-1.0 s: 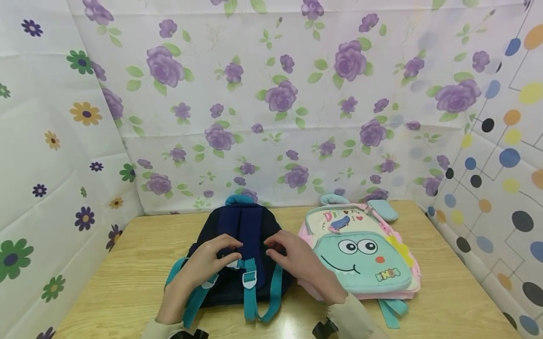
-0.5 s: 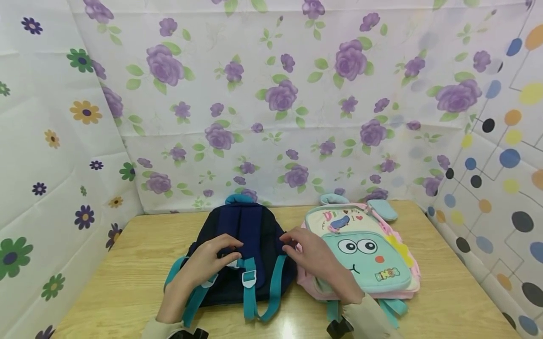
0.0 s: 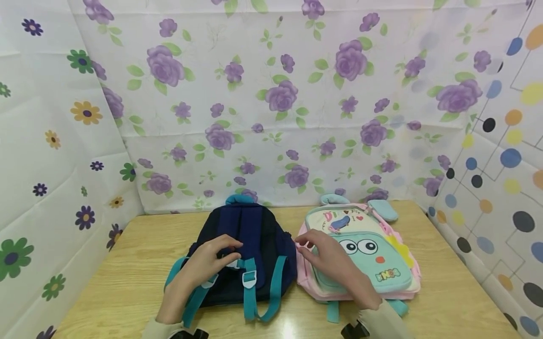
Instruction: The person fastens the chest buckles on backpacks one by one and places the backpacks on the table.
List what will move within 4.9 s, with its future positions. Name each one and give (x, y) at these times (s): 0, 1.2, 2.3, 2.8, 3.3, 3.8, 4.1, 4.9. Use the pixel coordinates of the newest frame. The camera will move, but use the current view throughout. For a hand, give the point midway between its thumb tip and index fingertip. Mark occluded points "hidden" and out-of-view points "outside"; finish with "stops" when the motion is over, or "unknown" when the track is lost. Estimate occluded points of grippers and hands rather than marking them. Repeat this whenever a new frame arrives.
left hand: (239, 249) (267, 254) (312, 262) (316, 268) stops
right hand: (293, 243) (327, 230) (357, 223) (369, 221) (380, 226) (383, 232) (383, 234) (383, 230)

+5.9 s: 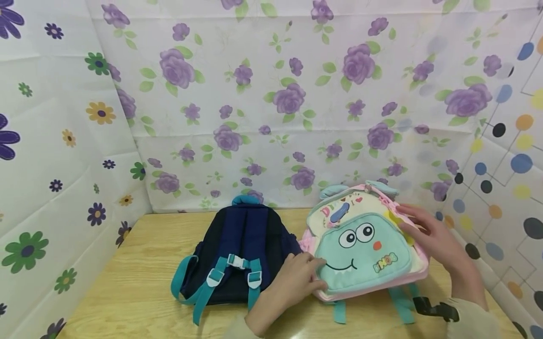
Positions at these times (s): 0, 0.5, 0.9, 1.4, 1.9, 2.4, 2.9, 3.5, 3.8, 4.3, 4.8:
pink and mint cartoon backpack: (365, 242) (374, 235) (381, 233) (390, 228) (395, 223) (396, 220) (395, 220) (393, 219) (391, 219) (381, 218) (375, 217)
left hand: (322, 271) (334, 270) (344, 269) (358, 264) (367, 261) (374, 258) (371, 258) (345, 245) (325, 243) (314, 243) (313, 241)
right hand: (391, 215) (401, 206) (406, 201) (410, 198) (403, 196) (395, 194) (399, 192) (397, 190) (394, 190) (382, 194) (377, 195)

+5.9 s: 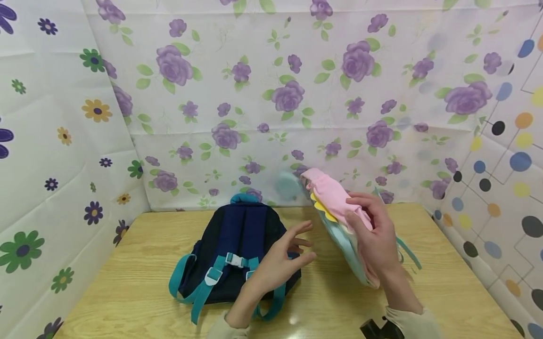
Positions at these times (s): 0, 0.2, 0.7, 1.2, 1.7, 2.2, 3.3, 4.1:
pink and mint cartoon backpack: (348, 224) (343, 226) (338, 231) (337, 235) (335, 237) (334, 237) (338, 240) (353, 244)
left hand: (310, 235) (308, 234) (299, 225) (290, 218) (288, 218) (285, 219) (288, 225) (303, 245)
right hand: (341, 206) (330, 210) (317, 218) (302, 229) (313, 227) (356, 218) (362, 244) (377, 246)

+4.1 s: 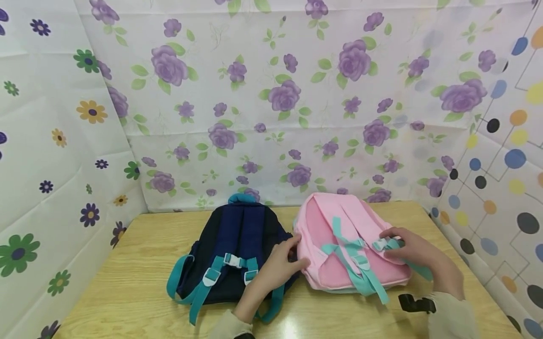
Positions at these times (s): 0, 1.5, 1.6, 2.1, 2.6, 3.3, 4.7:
left hand: (301, 244) (300, 249) (300, 250) (300, 246) (324, 237) (354, 238) (353, 244)
right hand: (374, 244) (373, 244) (374, 244) (374, 243) (370, 242) (364, 247) (363, 243)

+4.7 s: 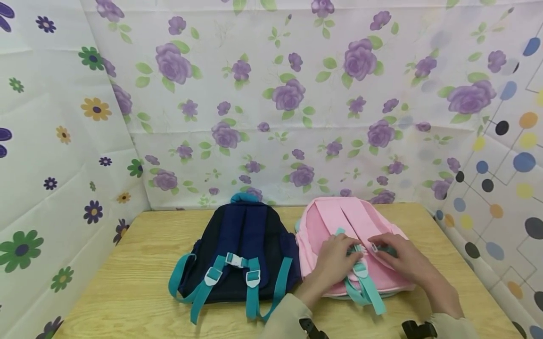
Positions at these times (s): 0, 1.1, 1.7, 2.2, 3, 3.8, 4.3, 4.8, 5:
left hand: (356, 246) (335, 245) stops
right hand: (366, 245) (366, 238) (362, 239) (354, 243) (347, 243) (346, 245) stops

